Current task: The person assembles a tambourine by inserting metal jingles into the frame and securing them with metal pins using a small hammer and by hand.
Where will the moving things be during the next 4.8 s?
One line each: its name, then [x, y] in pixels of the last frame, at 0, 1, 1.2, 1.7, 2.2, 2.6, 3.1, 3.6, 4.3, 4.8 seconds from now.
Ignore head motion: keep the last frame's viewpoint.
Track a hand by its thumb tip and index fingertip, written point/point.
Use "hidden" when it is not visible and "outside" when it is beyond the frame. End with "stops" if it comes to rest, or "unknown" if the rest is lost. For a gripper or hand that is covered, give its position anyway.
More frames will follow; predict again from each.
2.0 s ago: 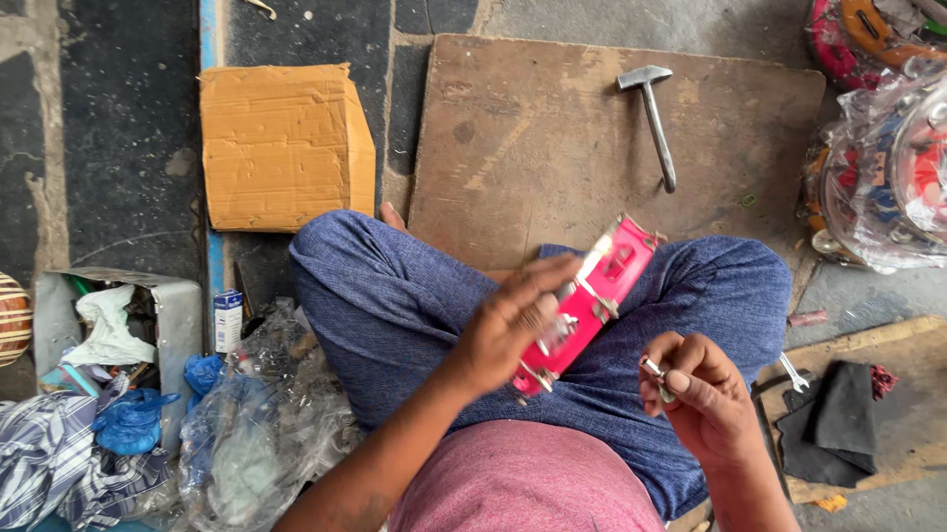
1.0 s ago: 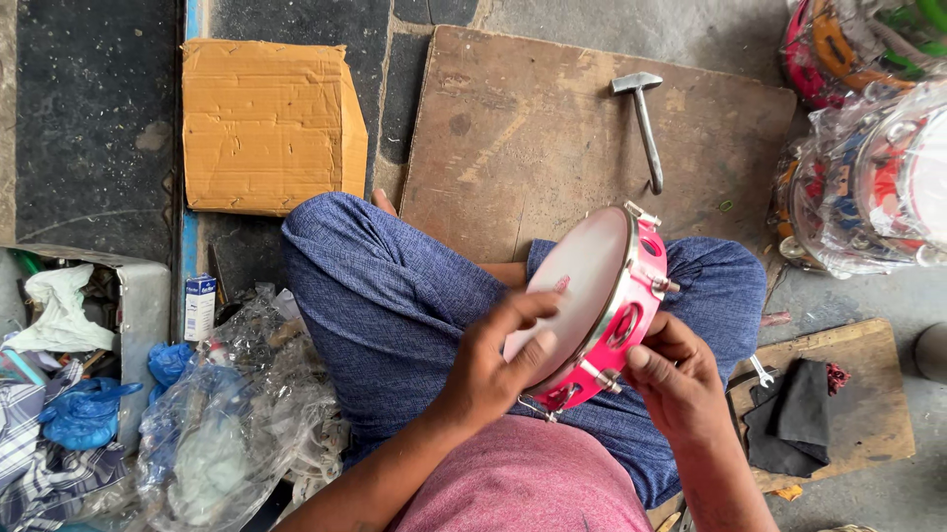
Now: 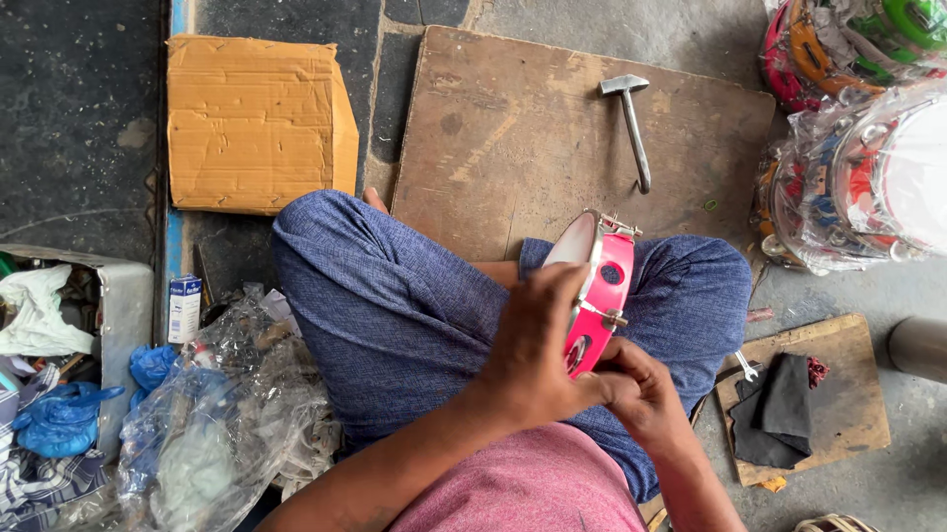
hooked metal tension pin: [599, 313] [626, 339] [628, 336] [625, 334] [621, 336] [613, 335] [614, 332] [618, 331] [623, 338] [625, 341]
left hand: [620, 372]/[577, 278] [593, 387]/[583, 290] [591, 381]/[584, 293] [596, 380]/[589, 293] [600, 377]/[594, 293] [593, 363]/[589, 286] [596, 363]/[593, 287] [598, 364]/[598, 286] [599, 366]/[605, 291] [597, 366]/[601, 293]
right hand: [587, 381]/[582, 361] [645, 357]/[661, 350] [643, 360]/[662, 355] [650, 369]/[664, 357] [650, 363]/[663, 348] [635, 363]/[657, 350] [650, 351]/[663, 350] [643, 359]/[661, 345] [657, 363]/[656, 349] [661, 367]/[663, 350]

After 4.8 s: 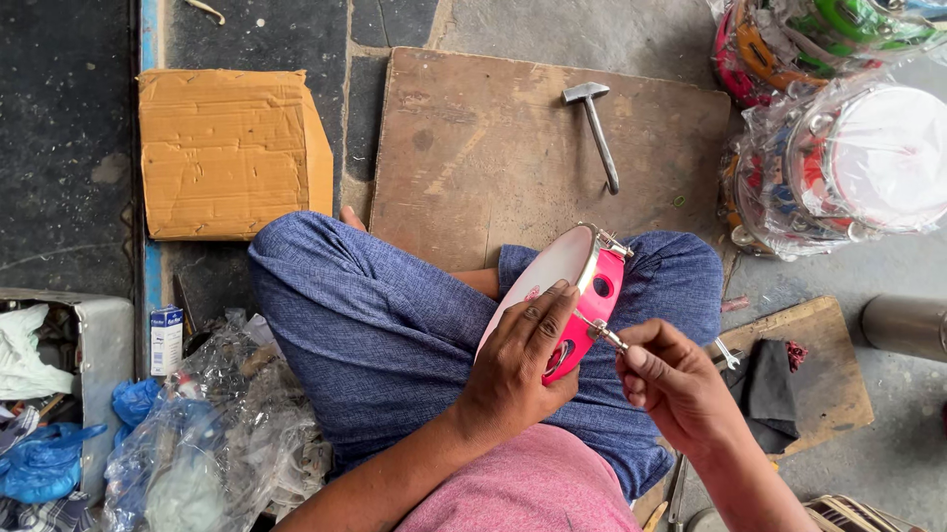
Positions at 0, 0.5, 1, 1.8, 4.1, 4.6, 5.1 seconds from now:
pink tambourine with white drumhead: [559, 301] [562, 301] [564, 301] [567, 303] hidden hidden [590, 271]
hooked metal tension pin: [590, 324] [592, 322] [594, 321] [597, 327] hidden hidden [609, 287]
right hand: [633, 355]/[634, 339] [652, 343]/[615, 348] [650, 358]/[623, 340] [629, 357]/[649, 336] [593, 302]/[586, 281] [611, 305]/[606, 291] [632, 348]/[643, 322]

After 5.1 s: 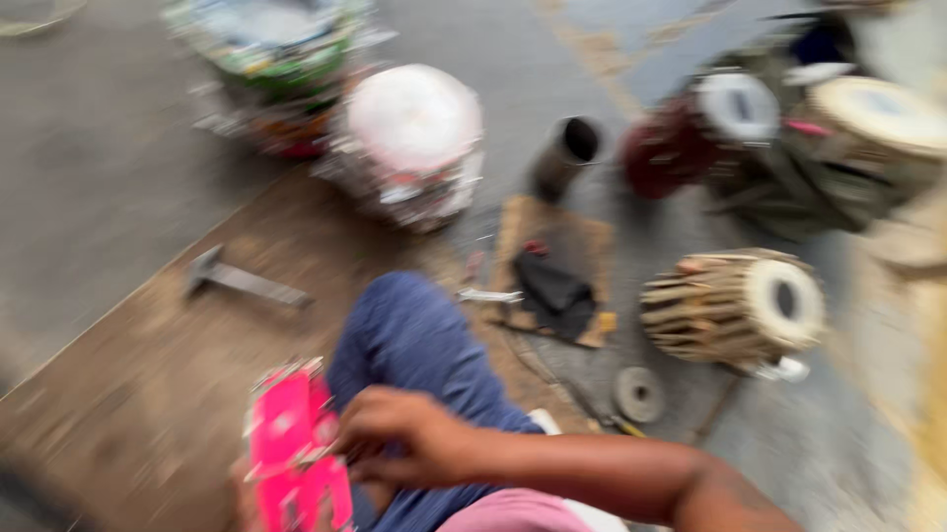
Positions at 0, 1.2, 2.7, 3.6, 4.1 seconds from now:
pink tambourine with white drumhead: [296, 451] [275, 458] [207, 439] stops
hooked metal tension pin: [300, 461] [278, 460] [225, 433] stops
left hand: [294, 479]/[207, 456] [310, 495]/[216, 463] [242, 471]/[154, 443] stops
right hand: [363, 479]/[348, 454] [358, 427]/[354, 414] [251, 432]/[250, 417] stops

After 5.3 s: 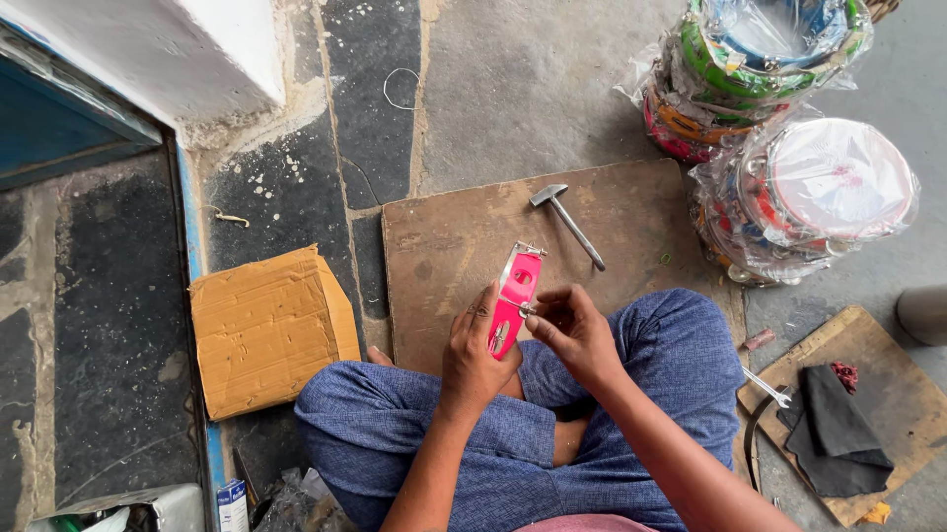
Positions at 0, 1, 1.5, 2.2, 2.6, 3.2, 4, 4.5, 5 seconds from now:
pink tambourine with white drumhead: [512, 303] [514, 302] [511, 303] [507, 300] [483, 292] [517, 305] [537, 370] [546, 391] [546, 391]
hooked metal tension pin: [518, 304] [518, 306] [517, 306] [517, 302] [544, 299] [538, 293] [530, 285] [508, 296] [491, 285]
left hand: [511, 338]/[490, 280] [510, 341]/[491, 279] [508, 339]/[489, 278] [507, 338]/[484, 277] [485, 326]/[455, 269] [513, 343]/[499, 282] [558, 432]/[571, 386] [505, 299]/[502, 286] [501, 286]/[497, 282]
right hand: [532, 319]/[539, 308] [531, 316]/[536, 308] [533, 315]/[535, 307] [532, 316]/[538, 313] [555, 297]/[553, 286] [550, 296]/[553, 284] [535, 290]/[528, 285] [522, 300]/[516, 294] [536, 270]/[535, 258]

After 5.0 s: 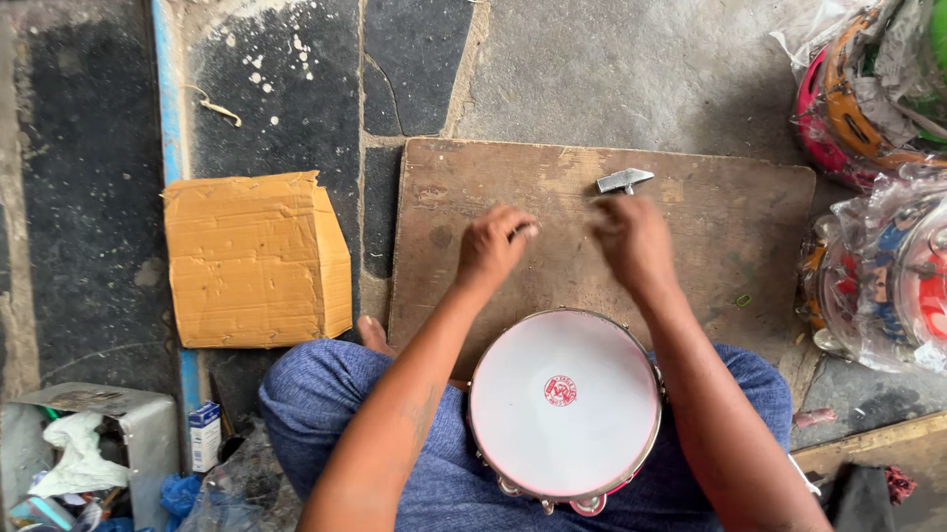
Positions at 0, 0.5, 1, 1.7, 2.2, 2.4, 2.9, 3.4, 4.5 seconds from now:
small steel hammer: [627, 192] [621, 210] [583, 218] [562, 233] [567, 228] [575, 220] [568, 225] [560, 233] [563, 233]
hooked metal tension pin: [525, 228] [543, 206] [546, 212] [537, 219] [540, 213] [548, 212] [548, 219] [534, 220] [534, 220]
left hand: [537, 233]/[533, 226] [537, 216]/[532, 197] [534, 214]/[530, 207] [533, 216]/[532, 208] [539, 218]/[531, 212] [539, 215]/[532, 210] [539, 218]/[532, 215] stops
right hand: [588, 228]/[592, 212] [619, 218]/[628, 214] [591, 230]/[605, 213] [579, 248]/[573, 216] [580, 240]/[578, 209] [588, 234]/[588, 207] [581, 238]/[574, 210] [579, 248]/[568, 220] [578, 247]/[569, 217]

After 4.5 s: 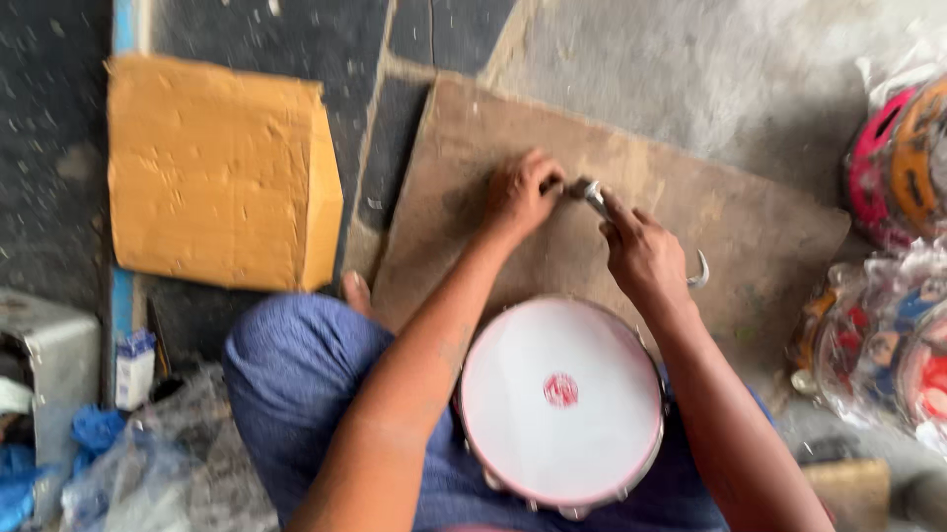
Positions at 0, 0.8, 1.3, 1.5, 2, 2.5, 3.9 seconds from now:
small steel hammer: [617, 222] [664, 208] [653, 209] [654, 209] [652, 209] [644, 209] [660, 192]
right hand: [610, 231]/[609, 194] [654, 216]/[667, 191] [643, 216]/[655, 191] [642, 216]/[655, 191] [640, 216]/[653, 192] [632, 215]/[646, 188] [651, 201]/[666, 173]

